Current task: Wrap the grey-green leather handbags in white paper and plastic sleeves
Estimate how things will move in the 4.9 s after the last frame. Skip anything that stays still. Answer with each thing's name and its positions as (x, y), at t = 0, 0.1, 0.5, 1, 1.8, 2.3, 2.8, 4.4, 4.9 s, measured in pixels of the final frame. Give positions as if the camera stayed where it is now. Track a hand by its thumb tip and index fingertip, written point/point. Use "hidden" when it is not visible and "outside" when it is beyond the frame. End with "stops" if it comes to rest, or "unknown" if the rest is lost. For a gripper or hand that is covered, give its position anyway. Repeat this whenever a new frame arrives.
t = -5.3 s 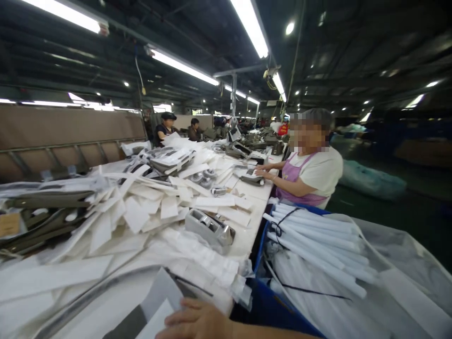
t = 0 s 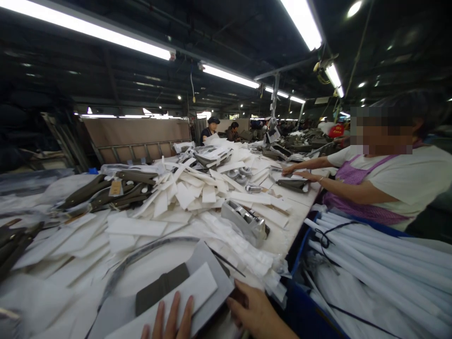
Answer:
grey-green handbag with paper wrap: hidden (167, 307) (151, 323) (142, 280) (147, 278) hidden hidden (156, 283) (155, 282)
white rectangular foam pad: hidden (163, 317) (148, 326) hidden hidden hidden hidden (111, 319) hidden
white foam tube: hidden hidden (218, 287) (146, 282) (151, 278) hidden hidden (163, 279) (162, 278)
right hand: (229, 299)/(225, 288) (224, 301)/(222, 290) (209, 296)/(212, 281) (230, 261)/(227, 254) (228, 280)/(226, 292) (233, 289)/(223, 286) (229, 296)/(225, 280) (241, 303)/(221, 298) (223, 295)/(205, 279)

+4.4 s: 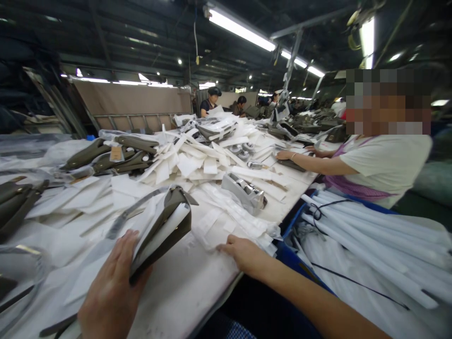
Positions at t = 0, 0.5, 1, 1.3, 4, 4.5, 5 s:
clear plastic sleeve strip: (208, 231) (202, 233) (198, 242) (190, 240) hidden hidden hidden
right hand: (233, 257)/(215, 253) (218, 251)/(201, 238) (210, 246)/(200, 237) (207, 247)/(194, 241) unknown

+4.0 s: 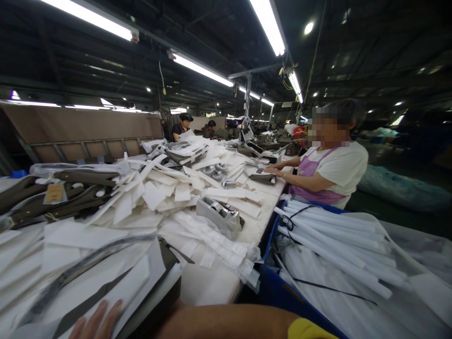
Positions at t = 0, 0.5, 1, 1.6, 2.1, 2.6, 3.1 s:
grey-green handbag with paper wrap: hidden hidden hidden (102, 324) (98, 327) (95, 324) outside
white rectangular foam pad: hidden hidden hidden (98, 325) (91, 327) (73, 336) outside

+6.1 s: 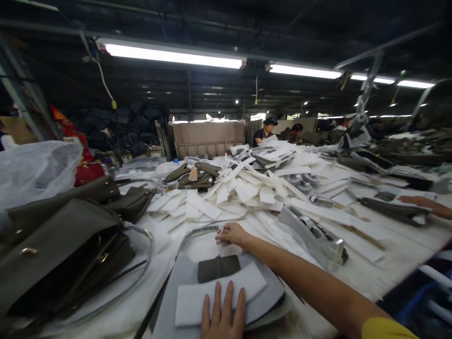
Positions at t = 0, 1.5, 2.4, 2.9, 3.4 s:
clear plastic sleeve strip: (227, 245) (220, 238) (218, 233) (221, 238) (220, 236)
left hand: (243, 314)/(243, 290) (243, 311)/(242, 292) (249, 322)/(243, 292) unknown
right hand: (217, 239)/(217, 235) (220, 229)/(216, 218) (222, 220)/(222, 199) (221, 245)/(224, 240) (216, 239)/(218, 241)

